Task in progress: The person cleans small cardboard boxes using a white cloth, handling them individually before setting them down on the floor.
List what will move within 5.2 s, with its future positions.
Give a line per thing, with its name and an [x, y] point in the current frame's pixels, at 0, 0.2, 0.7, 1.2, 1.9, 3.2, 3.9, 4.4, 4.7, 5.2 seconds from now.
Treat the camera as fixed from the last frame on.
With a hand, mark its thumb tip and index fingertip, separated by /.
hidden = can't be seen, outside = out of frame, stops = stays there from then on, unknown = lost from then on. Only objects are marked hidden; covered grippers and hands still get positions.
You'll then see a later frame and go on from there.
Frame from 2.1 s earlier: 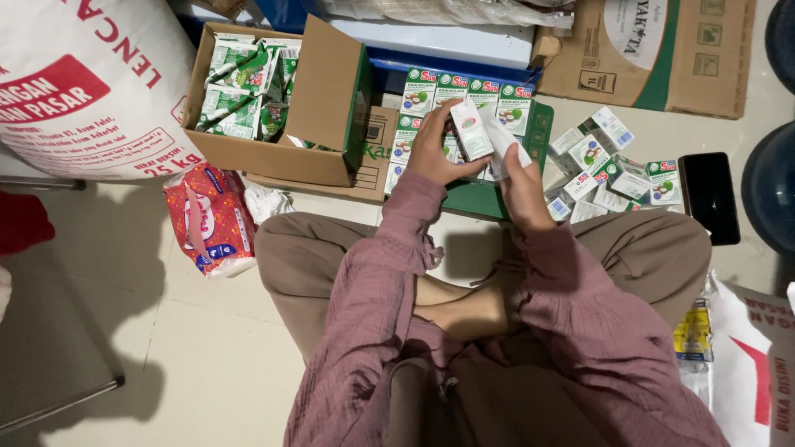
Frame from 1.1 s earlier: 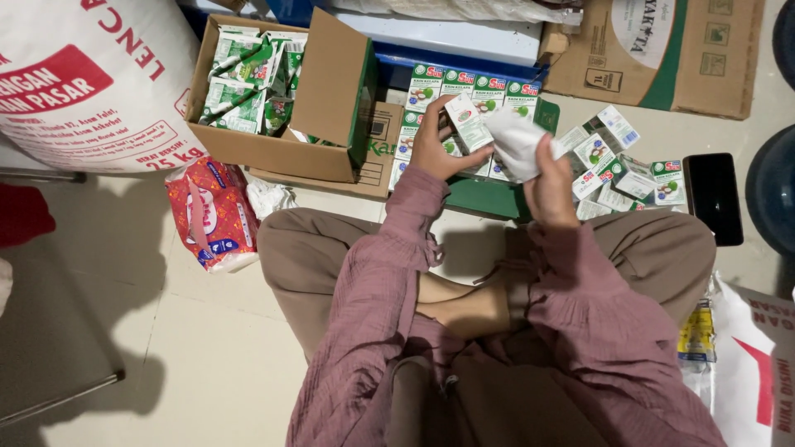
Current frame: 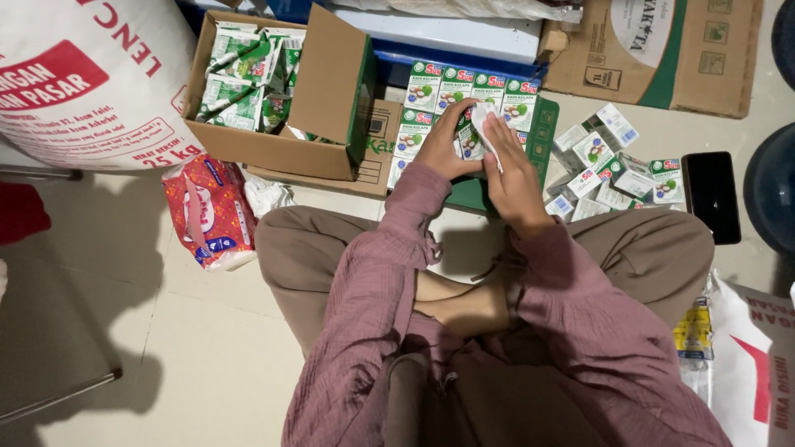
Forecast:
small green and white carton: [472, 134] [474, 133] [464, 140] [466, 142] [475, 127] [466, 142] [468, 138] [470, 137] [461, 142] [458, 146]
white cloth: [484, 125] [486, 119] [471, 124] [482, 128] [490, 157] [477, 126] [480, 121] [483, 122] [473, 117] [471, 128]
right hand: [485, 154]/[484, 123] [487, 141]/[486, 111] [468, 148]/[470, 116] [468, 160]/[470, 126] [458, 190]/[478, 150] [475, 155]/[481, 119] [481, 140]/[482, 110] [485, 145]/[484, 119] [466, 143]/[467, 110] [458, 160]/[463, 123]

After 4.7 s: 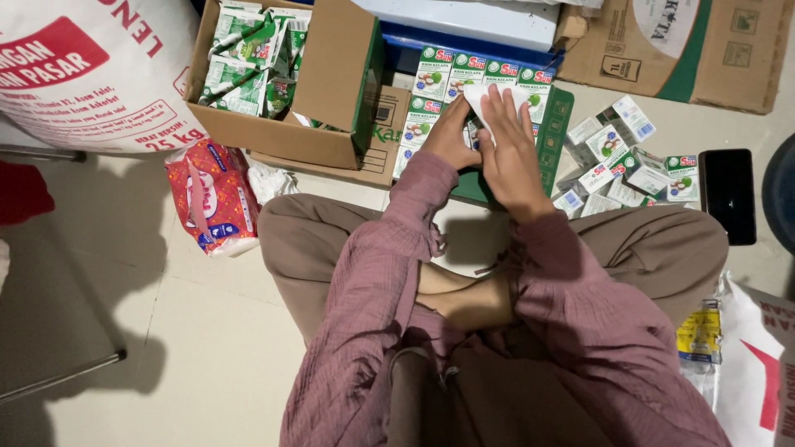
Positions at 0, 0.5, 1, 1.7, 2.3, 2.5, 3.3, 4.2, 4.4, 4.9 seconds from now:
small green and white carton: [473, 129] [469, 133] [472, 131] [483, 125] stops
white cloth: [487, 102] [485, 114] [489, 117] [497, 101] [498, 114] [499, 142] [498, 141] [492, 123] [491, 121] [503, 113]
right hand: [479, 130]/[482, 95] [470, 147]/[477, 109] [471, 151]/[483, 112] [496, 127]/[500, 96] [498, 145]/[496, 109] [499, 174]/[496, 136] [500, 170]/[497, 134] [497, 148]/[497, 110] [495, 146]/[497, 110] [506, 134]/[507, 97]

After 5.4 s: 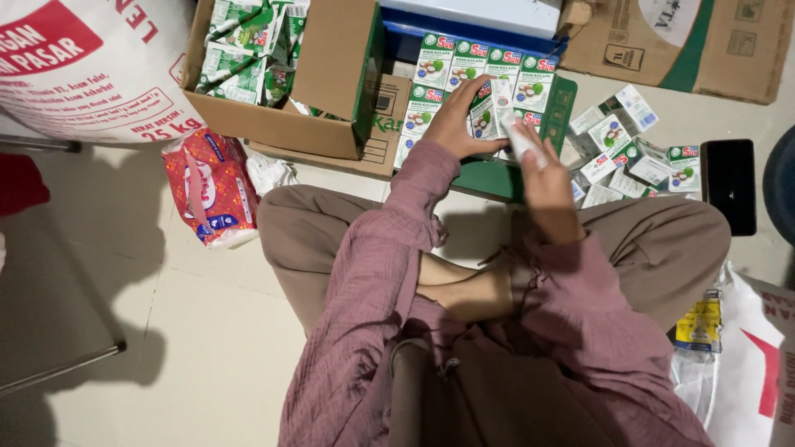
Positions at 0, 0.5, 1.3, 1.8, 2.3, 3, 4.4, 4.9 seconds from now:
white cloth: [523, 142] [494, 96] [493, 106] [507, 119] [500, 122] [528, 138] [538, 139] [539, 102]
left hand: [507, 147]/[493, 75] [500, 144]/[480, 77] [500, 145]/[492, 78] [503, 145]/[497, 76] [502, 147]/[495, 78] [503, 161]/[498, 77] [504, 127]/[483, 85] [507, 134]/[495, 88]
right hand: [527, 150]/[521, 124] [494, 123]/[493, 85] [495, 136]/[490, 102] [509, 139]/[511, 103] [507, 150]/[507, 115] [561, 128]/[525, 116] [568, 137]/[535, 165] [537, 118]/[526, 136]

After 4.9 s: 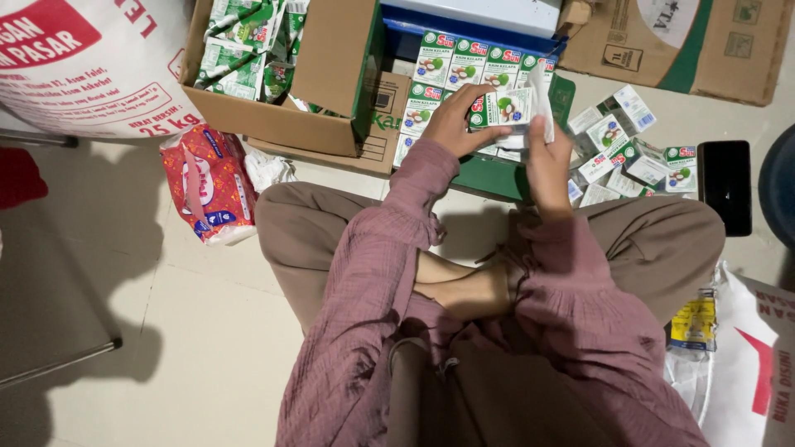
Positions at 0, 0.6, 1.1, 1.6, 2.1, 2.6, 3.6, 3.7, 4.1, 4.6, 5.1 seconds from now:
small green and white carton: [501, 108] [498, 112] [478, 113] [475, 120] hidden hidden hidden hidden [488, 113] [506, 121] [504, 115]
white cloth: [540, 102] [571, 119] [512, 113] [504, 115] [498, 117] [492, 107] [496, 123] [495, 124] [521, 119] [544, 102] [545, 102]
left hand: [509, 133]/[497, 88] [509, 140]/[494, 93] [492, 132]/[495, 91] [488, 141]/[496, 79] [492, 133]/[478, 63] [497, 122]/[455, 49] [497, 119]/[459, 55] [492, 111]/[457, 54] [503, 141]/[474, 60] [506, 145]/[498, 99] [503, 143]/[490, 96]
right hand: [538, 118]/[528, 136] [606, 127]/[589, 112] [508, 144]/[500, 104] [488, 149]/[493, 107] [472, 162]/[485, 108] [475, 142]/[473, 108] [474, 158]/[475, 121] [476, 159]/[476, 121] [510, 142]/[522, 108] [554, 109]/[529, 114] [564, 114]/[535, 103]

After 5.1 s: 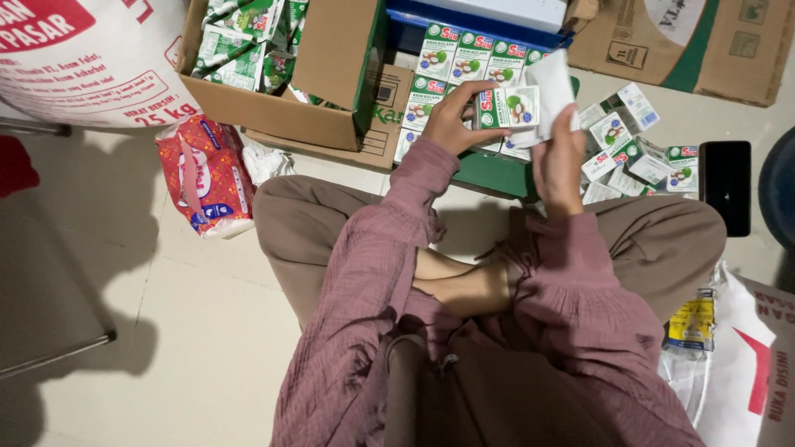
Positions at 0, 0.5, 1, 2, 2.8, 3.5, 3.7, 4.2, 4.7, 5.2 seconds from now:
small green and white carton: [508, 108] [507, 107] [486, 82] [489, 90] [455, 144] [459, 133] [455, 141] [451, 139] [466, 147] [471, 145]
white cloth: [550, 96] [550, 97] [554, 107] [546, 109] [479, 125] [488, 120] [474, 124] [472, 123] [493, 128] [501, 131]
left hand: [506, 137]/[495, 88] [505, 134]/[494, 87] [491, 111]/[466, 67] [499, 115]/[478, 74] [468, 152]/[455, 127] [476, 150]/[454, 125] [471, 148]/[449, 127] [468, 152]/[446, 130] [484, 158]/[460, 135] [488, 153]/[469, 137]
right hand: [569, 108]/[540, 96] [552, 108]/[548, 88] [574, 110]/[558, 88] [561, 116]/[556, 97] [473, 154]/[475, 118] [492, 127]/[487, 101] [470, 146]/[462, 125] [473, 142]/[467, 121] [484, 152]/[478, 125] [491, 152]/[488, 124]

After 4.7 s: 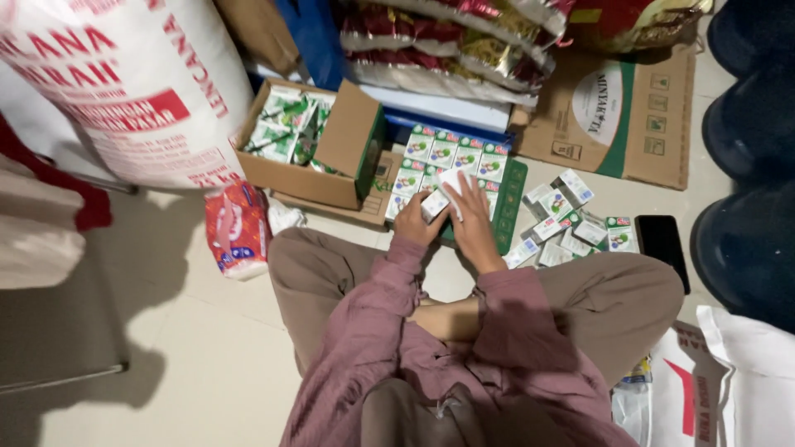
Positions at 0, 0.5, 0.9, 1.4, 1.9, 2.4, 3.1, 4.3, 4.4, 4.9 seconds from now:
small green and white carton: [435, 204] [438, 202] [455, 201] [442, 206] [445, 202] [436, 214] [444, 208] [440, 218] [443, 214] [449, 209]
white cloth: [453, 186] [461, 188] [479, 185] [459, 180] [466, 182] [451, 193] [462, 190] [456, 203] [460, 197] [469, 190]
left hand: [451, 211]/[429, 195] [454, 208]/[436, 196] [468, 210]/[447, 195] [455, 211]/[438, 190] [458, 207]/[439, 189] [451, 212]/[433, 202] [456, 216]/[437, 195] stops
right hand: [449, 206]/[441, 185] [454, 205]/[449, 184] [473, 204]/[467, 181] [452, 209]/[450, 183] [466, 201]/[460, 180] [450, 210]/[443, 188] [469, 202]/[472, 173] [459, 223]/[448, 204] [469, 215]/[484, 177] [474, 204]/[485, 172]

